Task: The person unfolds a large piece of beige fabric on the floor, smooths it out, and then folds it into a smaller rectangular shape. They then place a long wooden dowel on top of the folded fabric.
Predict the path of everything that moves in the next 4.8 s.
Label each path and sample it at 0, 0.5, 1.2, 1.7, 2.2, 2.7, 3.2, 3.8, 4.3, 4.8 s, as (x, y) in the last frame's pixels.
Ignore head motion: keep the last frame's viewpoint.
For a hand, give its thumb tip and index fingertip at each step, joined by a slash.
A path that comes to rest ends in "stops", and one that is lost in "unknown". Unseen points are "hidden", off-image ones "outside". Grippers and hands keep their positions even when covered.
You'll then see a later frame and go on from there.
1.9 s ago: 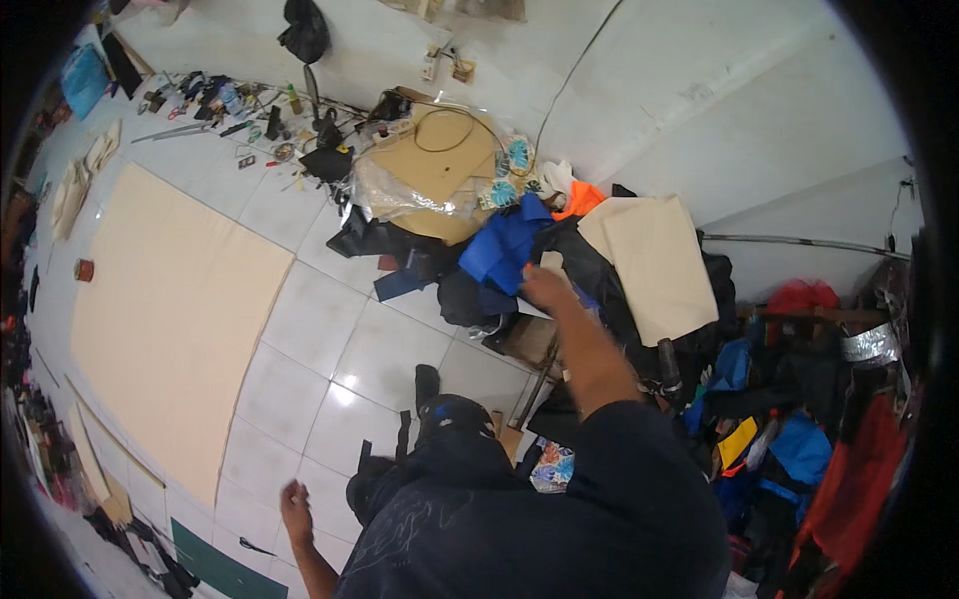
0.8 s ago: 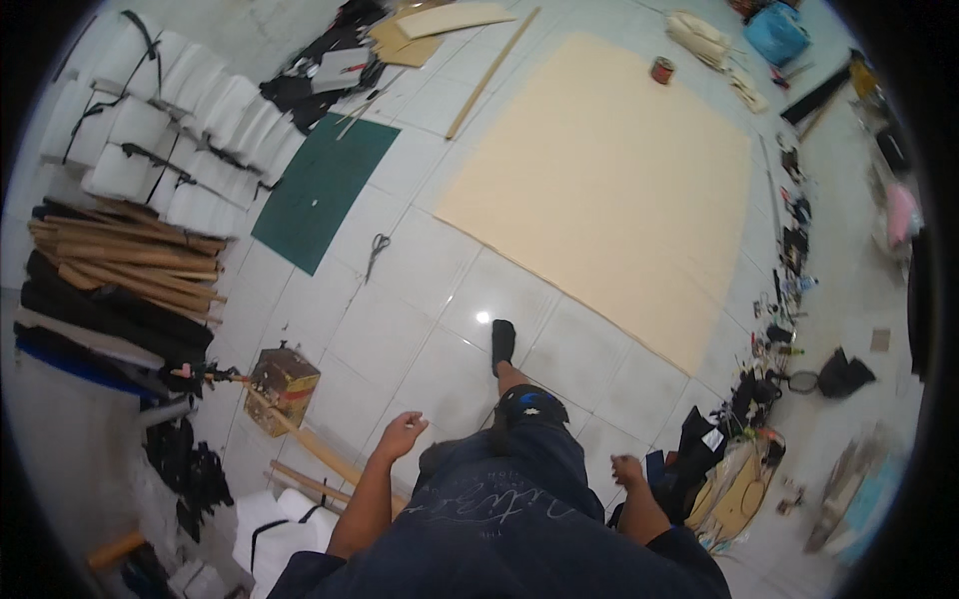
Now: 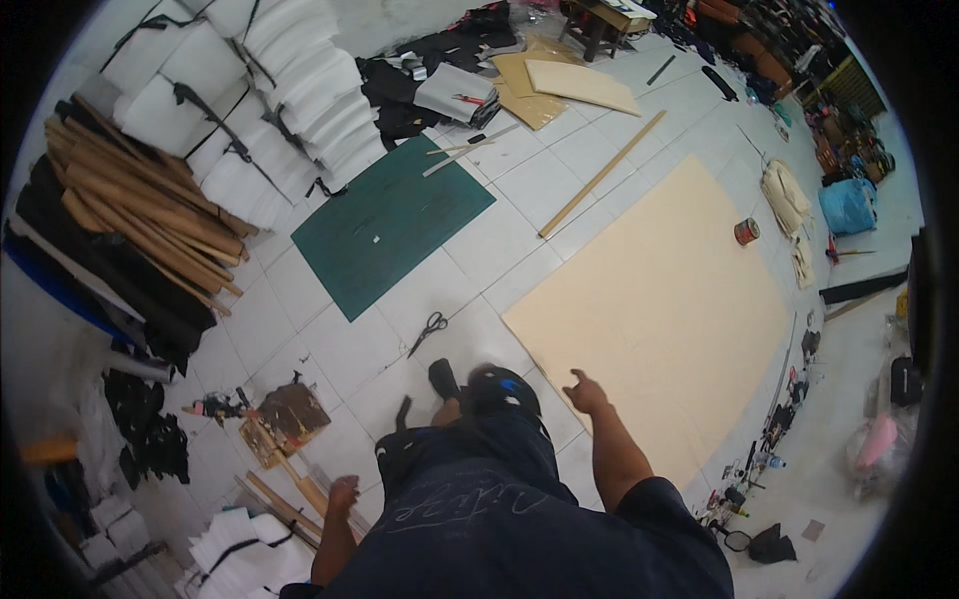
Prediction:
left hand: (355, 477)/(355, 479) (336, 439)/(336, 437) (371, 254)/(370, 259) (468, 146)/(462, 152) (619, 32)/(615, 35) (624, 89)/(618, 91) (707, 64)/(703, 65) (733, 108)/(728, 108) (764, 132)/(754, 128) (766, 147)/(760, 139)
right hand: (564, 389)/(575, 369) (515, 320)/(522, 304) (570, 276)/(576, 284) (653, 173)/(655, 182) (619, 200)/(614, 206) (761, 174)/(760, 181) (737, 158)/(733, 164) (794, 170)/(792, 175) (782, 181)/(781, 193) (794, 210)/(791, 215)

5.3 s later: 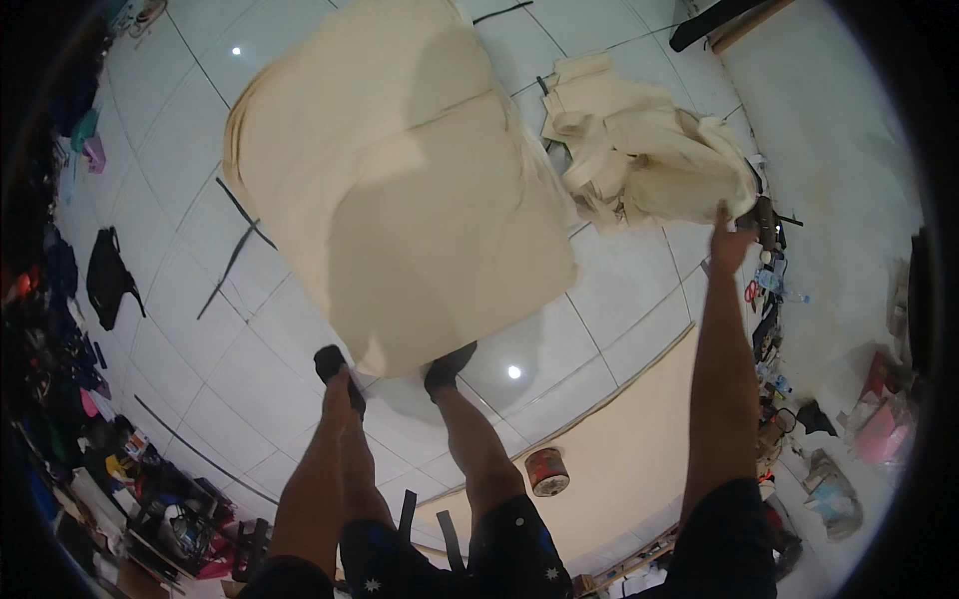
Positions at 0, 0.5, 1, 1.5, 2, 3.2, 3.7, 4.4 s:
large beige fabric: (397, 187) (416, 213) (387, 222) (306, 373) (286, 442) (339, 414) (338, 405) (301, 419)
bunch of cream tote bags: (667, 168) (627, 176) stops
folded off-white fabric stack: hidden hidden (423, 139) (423, 139) (423, 139) (424, 187) (424, 156) (361, 133)
left hand: (344, 368)/(348, 375) (331, 328)/(357, 322) (268, 339)/(292, 341) (238, 477)/(255, 479) (289, 526)/(302, 525) (322, 560)/(273, 528) (336, 552)/(275, 520) (280, 519)/(276, 511)
right hand: (729, 208)/(745, 222) (567, 217)/(559, 238) (525, 268)/(528, 287) (340, 461)/(411, 458) (302, 419)/(356, 395) (504, 265)/(500, 276) (530, 211)/(526, 219) (423, 377)/(436, 384)

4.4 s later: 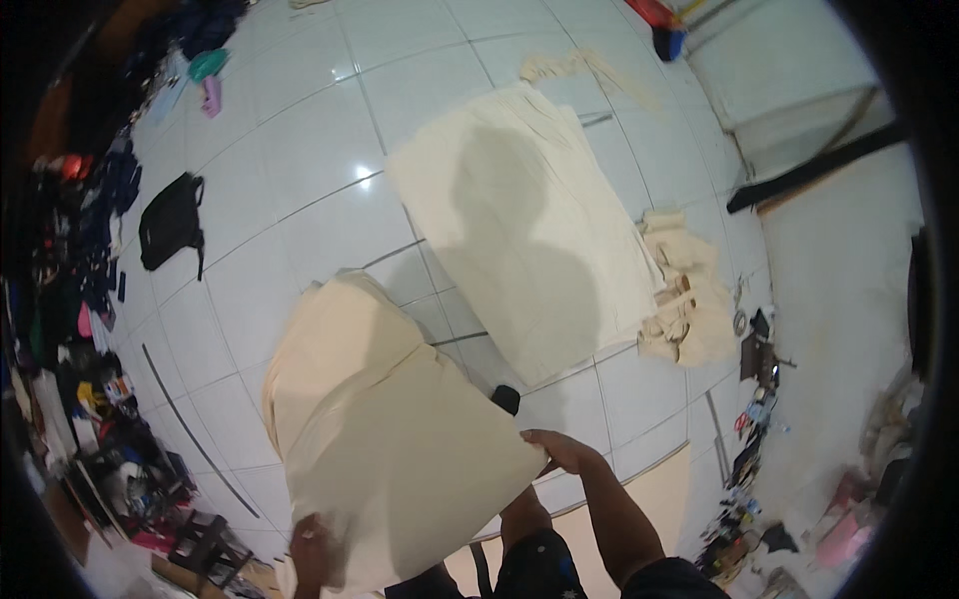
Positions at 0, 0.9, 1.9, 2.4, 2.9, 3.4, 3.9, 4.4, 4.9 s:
large beige fabric: (393, 442) (355, 442) outside outside outside outside outside outside outside
left hand: (322, 529)/(315, 520) (311, 539)/(327, 522) outside outside outside outside outside outside outside
right hand: (527, 429)/(516, 439) (501, 383)/(514, 384) (332, 593)/(325, 474) outside outside outside outside outside outside

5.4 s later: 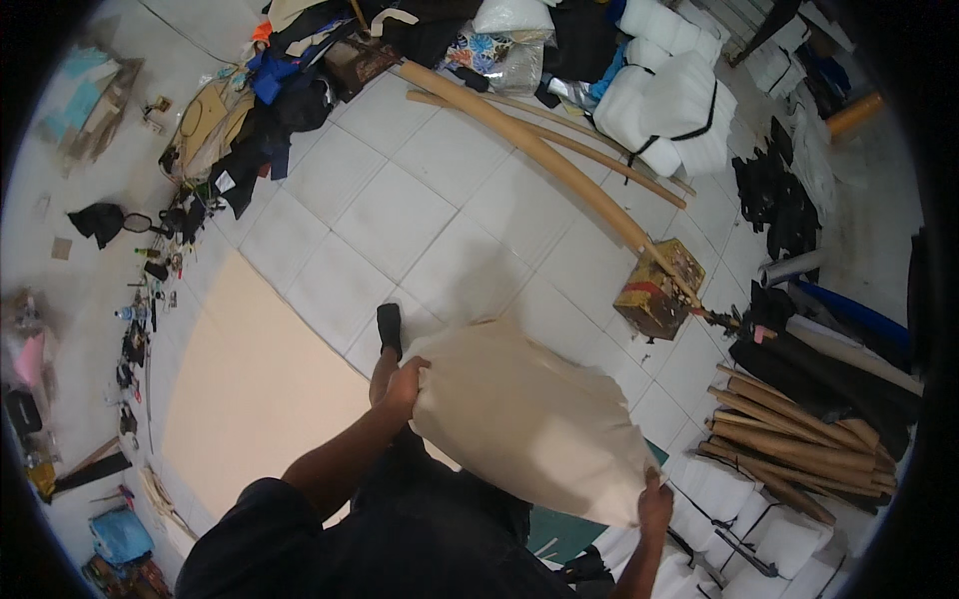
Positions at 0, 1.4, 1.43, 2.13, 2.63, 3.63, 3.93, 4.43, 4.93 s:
large beige fabric: (524, 419) (454, 246) (454, 246) (452, 264) (438, 254) (419, 217) (398, 217) (439, 239) (420, 244)
left hand: (427, 362)/(431, 361) (310, 364)/(316, 361) (313, 358)/(319, 354) (409, 327)/(440, 312) (429, 320)/(447, 275) (320, 166)/(321, 150) (249, 128)/(249, 116) (338, 118)/(336, 102) (249, 129)/(251, 131)
right hand: (645, 481)/(650, 475) (366, 383)/(377, 378) (376, 375)/(389, 371) (483, 331)/(484, 333) (458, 276)/(468, 277) (480, 326)/(483, 331) (491, 318)/(496, 329) (530, 369)/(534, 376) (546, 394)/(558, 407)

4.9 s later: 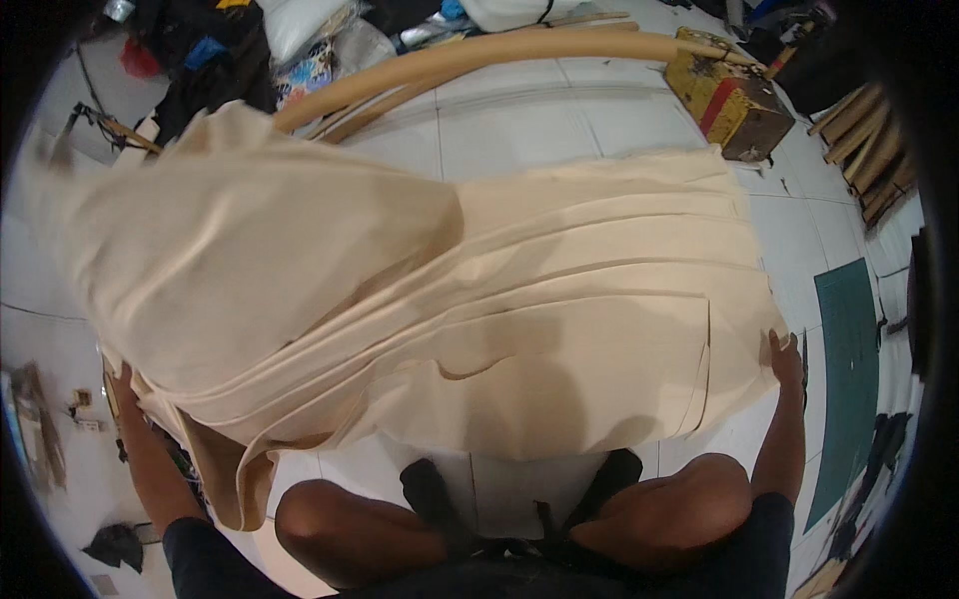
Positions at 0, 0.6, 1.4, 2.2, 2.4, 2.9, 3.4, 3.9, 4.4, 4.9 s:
large beige fabric: (427, 307) (448, 344) (488, 304) (482, 236) (481, 235) (457, 240) (448, 214) (409, 201) (394, 204) (426, 219)
left hand: (117, 355)/(131, 358) (278, 481)/(298, 491) (292, 401)/(314, 393) (290, 338)/(303, 340) (287, 328)/(308, 325) (289, 342)/(303, 339) (288, 297)/(294, 299) (283, 245)/(287, 254) (350, 307)/(323, 293) (351, 309)/(325, 294)
right hand: (767, 335)/(786, 334) (751, 361)/(740, 379) (737, 344)/(718, 355) (692, 273)/(700, 266) (695, 275)/(702, 274) (696, 291)/(700, 286) (672, 222)/(681, 221) (642, 192)/(661, 208) (482, 145)/(484, 105) (459, 136)/(482, 108)

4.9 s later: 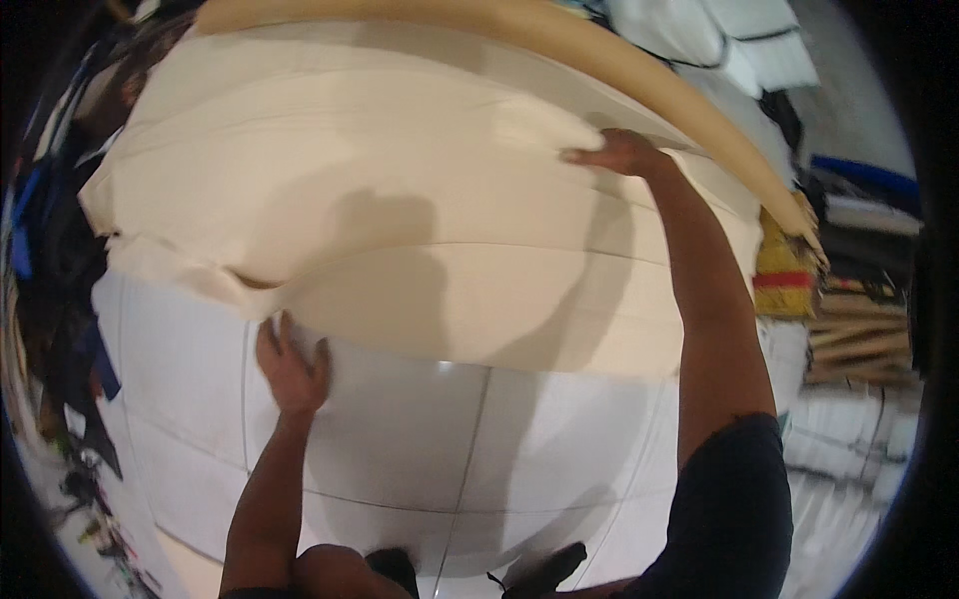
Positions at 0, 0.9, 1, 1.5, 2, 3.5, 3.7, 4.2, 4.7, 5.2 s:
large beige fabric: (435, 210) (469, 240) (488, 250) (488, 250) (488, 250) (577, 290) (559, 311) (634, 321) (620, 316) (608, 303)
left hand: (319, 345)/(284, 314) (279, 429)/(269, 415) (253, 444)/(252, 431) (275, 396)/(241, 387) (580, 297)/(587, 256) (624, 447)/(608, 428) (607, 489)/(582, 484) (654, 437)/(635, 423) (684, 211)/(668, 166) (604, 464)/(599, 449)
right hand: (571, 166)/(600, 133) (535, 521)/(525, 488) (519, 530)/(514, 495) (692, 432)/(704, 427) (732, 363)/(743, 363) (721, 366)/(735, 368) stops

